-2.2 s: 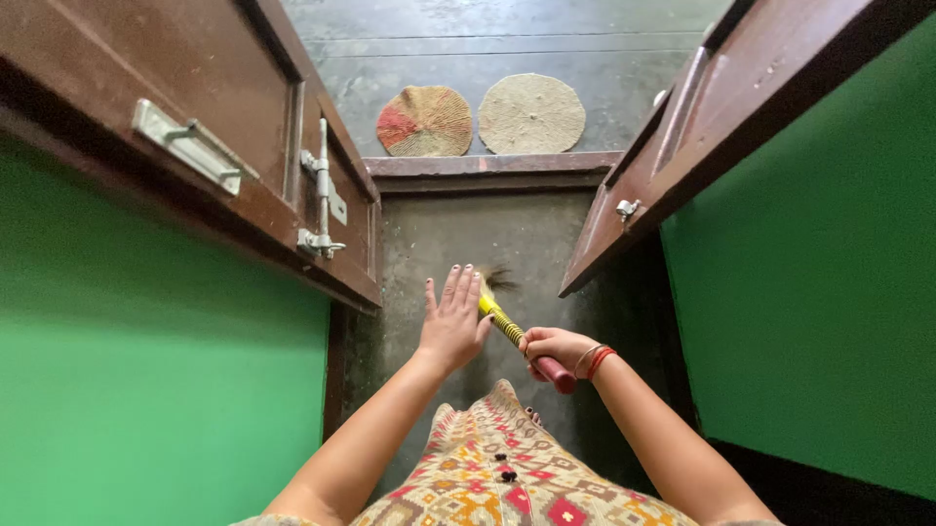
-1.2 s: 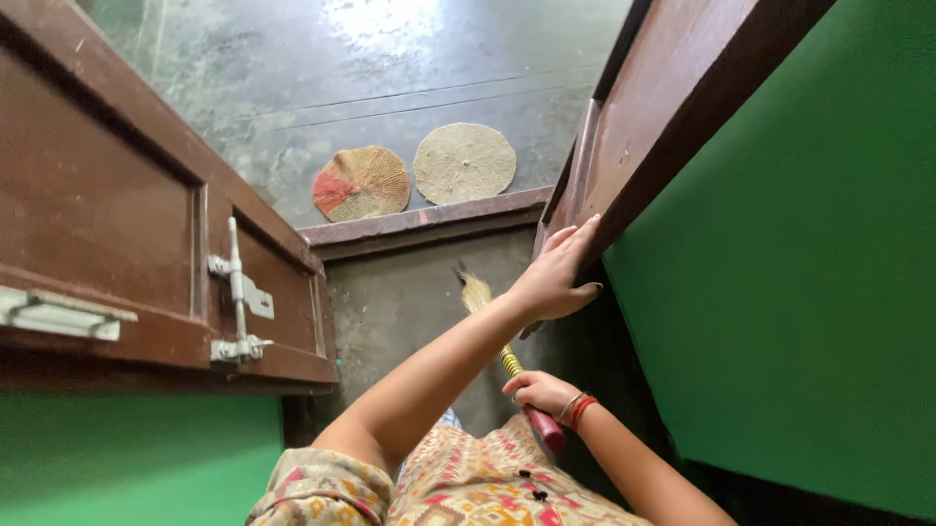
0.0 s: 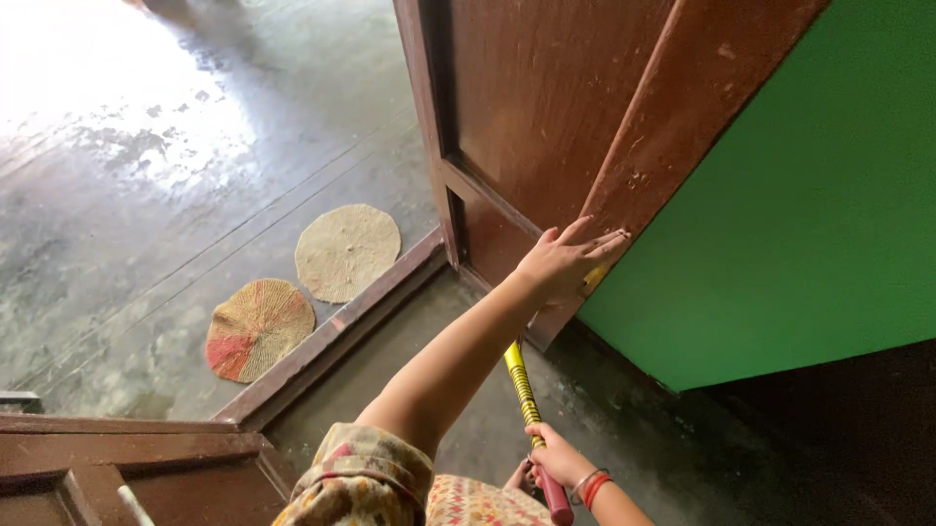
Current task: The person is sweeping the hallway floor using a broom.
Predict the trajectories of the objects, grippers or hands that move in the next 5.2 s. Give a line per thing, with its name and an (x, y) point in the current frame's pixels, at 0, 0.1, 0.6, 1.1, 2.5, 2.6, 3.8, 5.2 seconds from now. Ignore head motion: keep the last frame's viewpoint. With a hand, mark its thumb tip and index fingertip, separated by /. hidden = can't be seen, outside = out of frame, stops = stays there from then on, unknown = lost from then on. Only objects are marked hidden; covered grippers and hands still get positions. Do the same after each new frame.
grass broom with yellow and black striped handle: (518, 371) (521, 374) (513, 404) (498, 350) (451, 385) (434, 390) (396, 382) (412, 465)
brown wooden door panel with small metal latch: (563, 124) (562, 132) (559, 161) (558, 182) (474, 277) stops
left hand: (573, 276)/(627, 235) (590, 283)/(632, 232) (568, 255)/(626, 238) (584, 297)/(617, 252) (370, 409)/(359, 364) (370, 416)/(359, 370) (318, 440)/(291, 400) (377, 518)/(338, 488)
right hand: (532, 455)/(525, 433) (530, 451)/(525, 429) (513, 465)/(519, 458) (504, 444)/(509, 437) (478, 459)/(483, 431) (481, 460)/(477, 431) (491, 451)/(472, 419) (534, 471)/(501, 459)

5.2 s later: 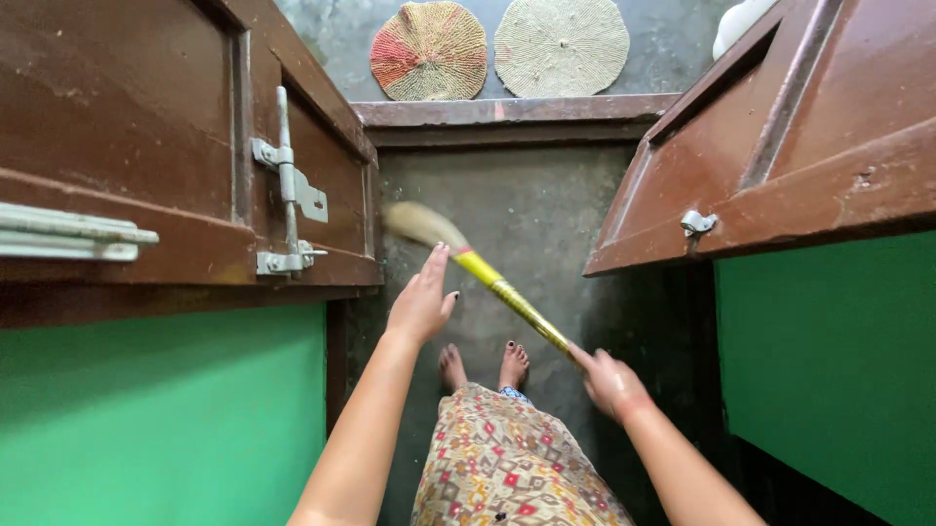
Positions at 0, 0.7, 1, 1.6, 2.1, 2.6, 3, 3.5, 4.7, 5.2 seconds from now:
grass broom with yellow and black striped handle: (493, 282) (481, 278) (462, 312) (554, 348) (467, 405) (564, 468) (662, 517) (515, 491) (521, 337) (546, 286)
left hand: (454, 298)/(444, 247) (424, 369)/(409, 323) (425, 372)/(408, 328) (397, 413)/(380, 371) (408, 444)/(390, 403) outside/(452, 483) outside/(502, 511) outside/(490, 488) (470, 423)/(464, 377) (481, 368)/(481, 329)
right hand: (588, 379)/(569, 345) (517, 352)/(518, 322) (537, 380)/(518, 349) (564, 435)/(570, 408) (569, 475)/(539, 442) outside outside outside (553, 420)/(554, 393) (542, 352)/(544, 338)

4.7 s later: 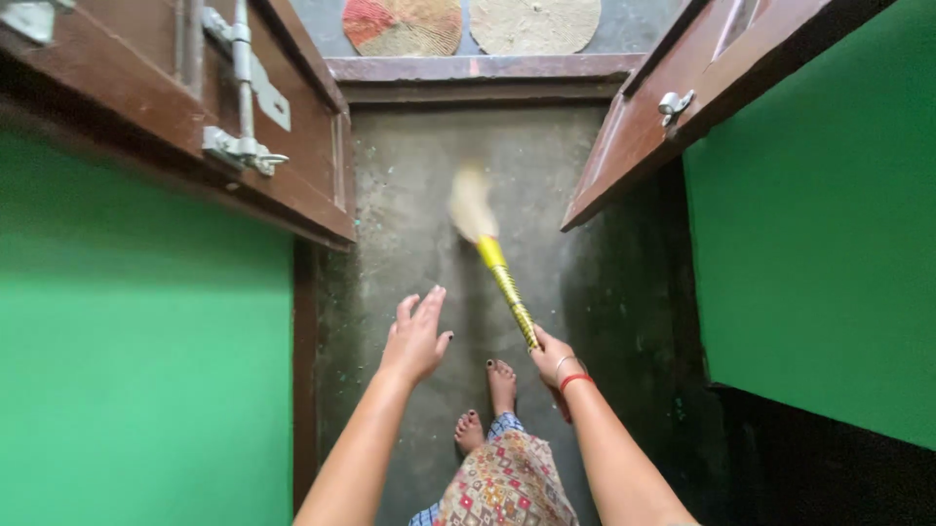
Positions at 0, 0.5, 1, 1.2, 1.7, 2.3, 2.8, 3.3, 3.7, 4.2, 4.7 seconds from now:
grass broom with yellow and black striped handle: (499, 269) (524, 216) (422, 266) (437, 310) (467, 464) outside (720, 517) outside (643, 512) (531, 442) outside
left hand: (446, 336)/(439, 288) (457, 275)/(456, 232) (428, 319)/(413, 281) (432, 355)/(417, 318) (445, 505)/(429, 463) outside outside outside outside outside outside
right hand: (533, 350)/(533, 326) (521, 283)/(523, 271) (506, 309)/(482, 287) (535, 350)/(505, 327) (578, 492)/(544, 477) outside outside outside outside outside/(577, 493) outside

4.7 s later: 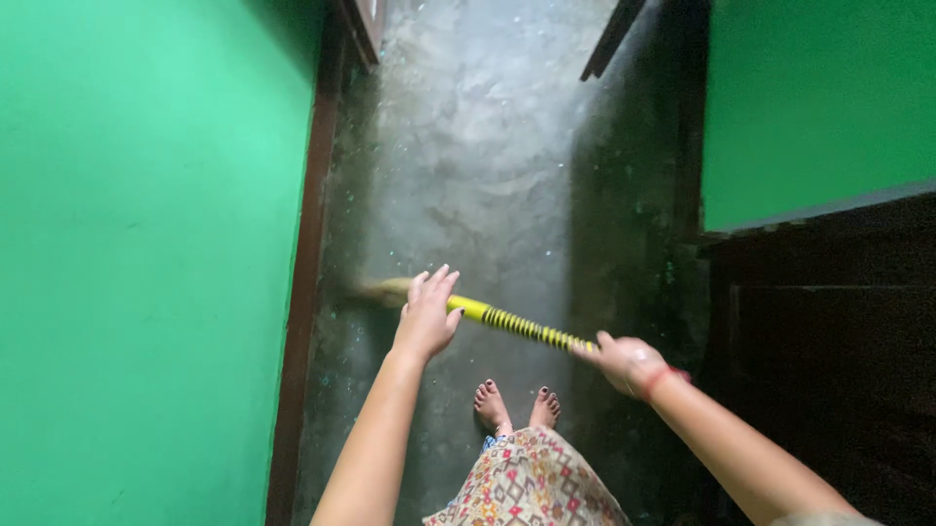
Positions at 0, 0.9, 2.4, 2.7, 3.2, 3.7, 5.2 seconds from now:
grass broom with yellow and black striped handle: (486, 314) (614, 234) (533, 52) (472, 32) (459, 151) (605, 221) (510, 322)
left hand: (459, 315)/(454, 275) (476, 245)/(471, 205) (449, 33)/(447, 0) (445, 32)/(443, 2) (438, 110)/(431, 77) (461, 246)/(448, 208) (433, 453)/(417, 418)
right hand: (617, 365)/(576, 350) (602, 301)/(606, 290) (479, 105)/(514, 105) (530, 119)/(505, 121) (562, 198)/(535, 177) (637, 346)/(650, 310) (547, 407)/(547, 377)

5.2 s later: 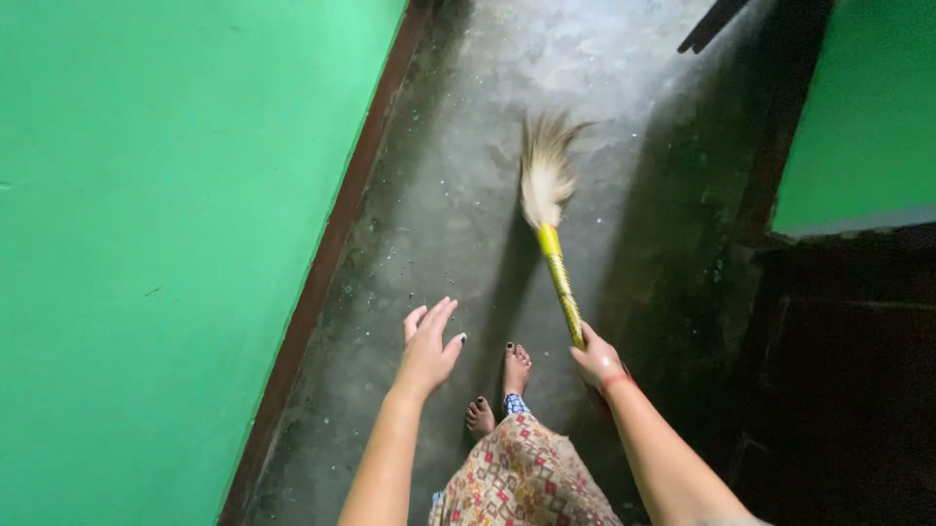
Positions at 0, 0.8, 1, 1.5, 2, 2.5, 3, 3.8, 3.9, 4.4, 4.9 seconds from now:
grass broom with yellow and black striped handle: (553, 257) (463, 295) (491, 347) (634, 429) (478, 402) (569, 519) (507, 492) outside outside (542, 485) (581, 497)
left hand: (458, 341)/(451, 304) (442, 360)/(441, 326) (417, 415)/(423, 379) (428, 481)/(439, 447) (416, 524)/(426, 490) outside outside outside outside outside outside
right hand: (570, 348)/(576, 321) (577, 342)/(544, 328) (626, 427)/(609, 404) (596, 525)/(614, 499) (521, 509)/(512, 470) outside outside outside outside outside outside

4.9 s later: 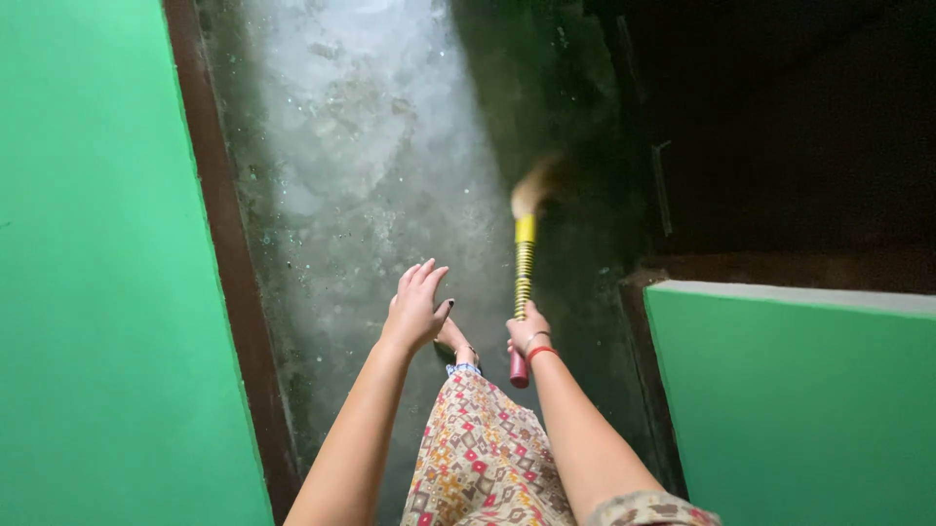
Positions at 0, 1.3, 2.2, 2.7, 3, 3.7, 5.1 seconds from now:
grass broom with yellow and black striped handle: (525, 248) (445, 144) (452, 127) (526, 31) (476, 51) outside outside
left hand: (449, 305)/(442, 268) (462, 153)/(450, 109) (432, 118)/(424, 84) (389, 86)/(382, 52) (384, 81)/(376, 48) (385, 41)/(376, 11) outside
right hand: (514, 319)/(528, 300) (532, 218)/(515, 188) (509, 197)/(506, 173) (536, 127)/(552, 110) (504, 136)/(509, 115) (533, 81)/(541, 72) (433, 12)/outside

